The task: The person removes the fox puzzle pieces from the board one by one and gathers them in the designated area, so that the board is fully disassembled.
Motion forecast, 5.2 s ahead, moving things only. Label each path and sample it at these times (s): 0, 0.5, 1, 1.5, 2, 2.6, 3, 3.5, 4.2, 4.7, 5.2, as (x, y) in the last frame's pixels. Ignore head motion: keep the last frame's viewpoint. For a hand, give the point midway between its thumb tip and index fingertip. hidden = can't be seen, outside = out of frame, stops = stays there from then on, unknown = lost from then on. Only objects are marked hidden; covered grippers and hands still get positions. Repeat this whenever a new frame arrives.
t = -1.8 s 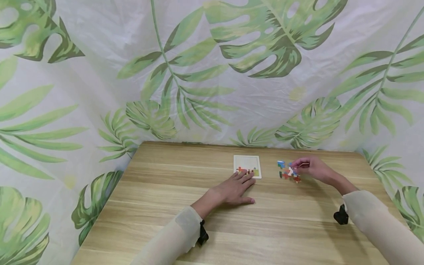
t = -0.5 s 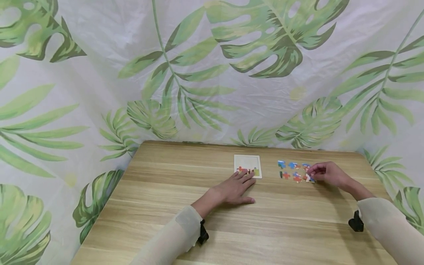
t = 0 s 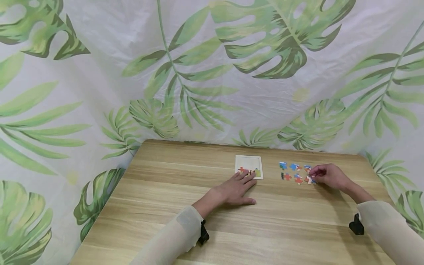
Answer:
right hand: (301, 177) (301, 176) (287, 170) (271, 165) (259, 162) (244, 163) (238, 164) (236, 166) stops

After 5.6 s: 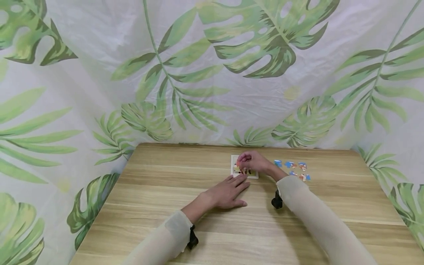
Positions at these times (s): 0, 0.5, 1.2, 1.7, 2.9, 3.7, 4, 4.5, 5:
yellow puzzle piece with orange tab: (237, 169) (242, 166) (258, 171) (269, 177) (282, 186) stops
right hand: (231, 164) (235, 160) (250, 166) (260, 172) (274, 180) (274, 181) (271, 177) (260, 170) (248, 164)

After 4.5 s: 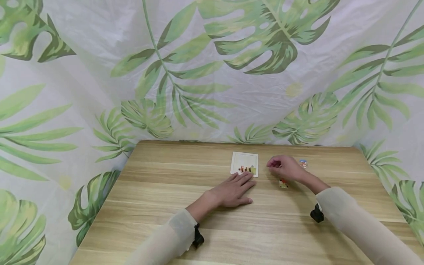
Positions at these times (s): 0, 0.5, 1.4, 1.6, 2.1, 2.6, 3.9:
right hand: (260, 167) (249, 161) (235, 164) (235, 165) (235, 166) (235, 166) (238, 160)

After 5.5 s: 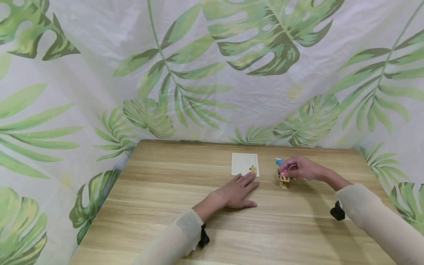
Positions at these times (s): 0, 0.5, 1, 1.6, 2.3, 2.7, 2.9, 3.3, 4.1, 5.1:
yellow puzzle piece with dark fox legs: (284, 178) (295, 183) (298, 187) stops
right hand: (273, 173) (283, 177) (287, 181) (287, 182) (287, 182) (286, 181) (284, 178) (275, 172) (254, 166) (246, 168)

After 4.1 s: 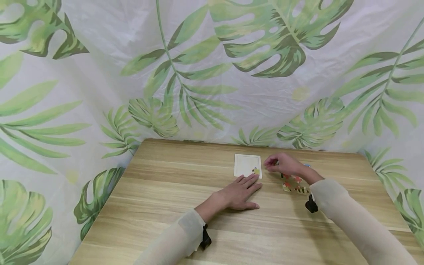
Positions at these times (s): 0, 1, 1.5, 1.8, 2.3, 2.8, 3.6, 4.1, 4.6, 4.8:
yellow-green corner puzzle piece: (256, 172) (257, 171) (257, 171) (257, 172) (256, 171) (256, 172) (263, 171) (278, 176) (291, 180) (295, 182)
right hand: (258, 167) (249, 169) (249, 169) (249, 169) (249, 169) (249, 168) (256, 165) (270, 171) (283, 175) (288, 177)

